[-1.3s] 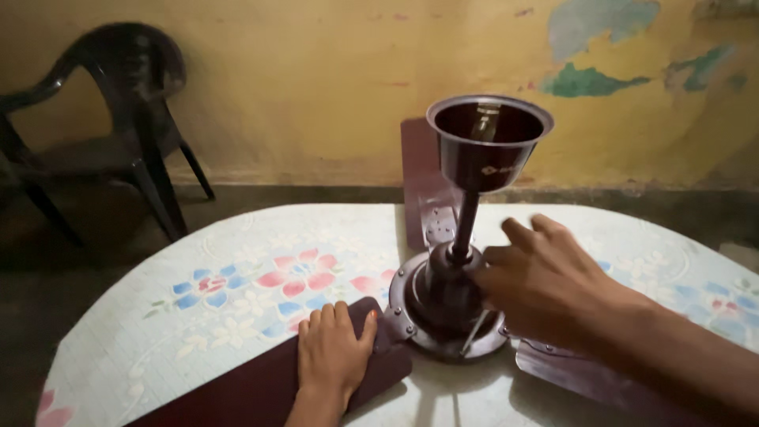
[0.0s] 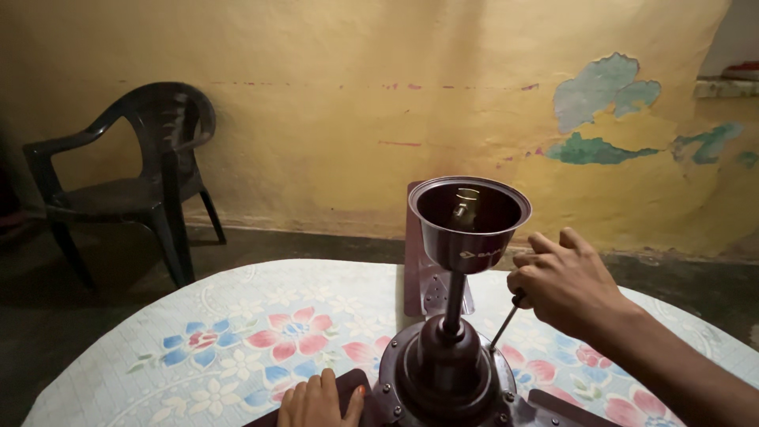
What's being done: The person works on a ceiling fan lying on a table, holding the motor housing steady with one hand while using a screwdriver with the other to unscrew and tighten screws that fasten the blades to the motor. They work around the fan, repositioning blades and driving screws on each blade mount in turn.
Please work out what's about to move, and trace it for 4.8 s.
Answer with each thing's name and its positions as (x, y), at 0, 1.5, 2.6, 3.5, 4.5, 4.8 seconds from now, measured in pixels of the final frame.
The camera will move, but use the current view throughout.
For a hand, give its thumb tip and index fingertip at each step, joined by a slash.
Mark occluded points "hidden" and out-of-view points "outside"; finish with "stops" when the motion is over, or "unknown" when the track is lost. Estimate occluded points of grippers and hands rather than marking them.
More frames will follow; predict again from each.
black-handled screwdriver: (512, 311) (549, 323) (428, 310) (420, 300) (416, 302) (412, 307)
left hand: (358, 394)/(326, 379) (367, 388)/(335, 367) (413, 378)/(374, 372) (396, 387)/(363, 378) (385, 378)/(352, 384) (382, 376)/(350, 384)
right hand: (527, 300)/(529, 300) (562, 320)/(575, 311) (438, 296)/(434, 283) (423, 275)/(426, 272) (434, 276)/(433, 268) (409, 270)/(411, 261)

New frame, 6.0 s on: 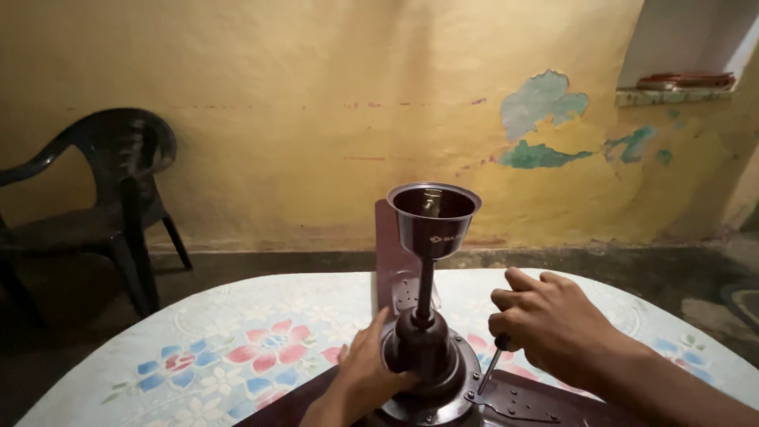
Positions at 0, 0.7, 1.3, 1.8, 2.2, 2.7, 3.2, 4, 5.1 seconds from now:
black-handled screwdriver: (497, 353) (488, 360) (489, 364) (500, 340) (499, 335) (493, 342) (488, 345) (715, 384) hidden
left hand: (412, 383)/(378, 313) (442, 375)/(417, 304) (447, 378)/(421, 308) (439, 377)/(415, 306) (441, 378)/(416, 306) (440, 378)/(415, 304) (441, 374)/(415, 303) (406, 380)/(381, 315) (326, 316)/(308, 277)
right hand: (515, 338)/(508, 340) (508, 347)/(502, 343) (495, 353)/(514, 335) (510, 330)/(513, 326) (510, 325)/(516, 324) (503, 328)/(524, 323) (506, 318)/(519, 311) (719, 391)/(749, 409) (514, 286)/(522, 244)

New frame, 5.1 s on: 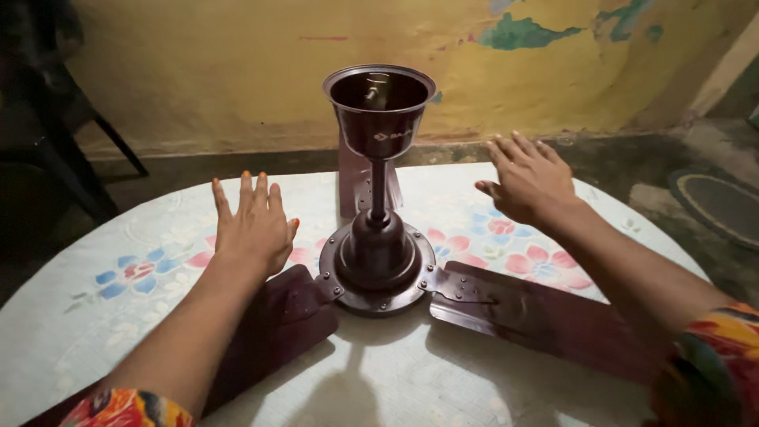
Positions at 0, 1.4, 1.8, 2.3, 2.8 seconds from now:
left hand: (293, 220)/(270, 182) (306, 182)/(285, 148) (299, 177)/(278, 142) (300, 174)/(275, 138) (307, 176)/(282, 141)

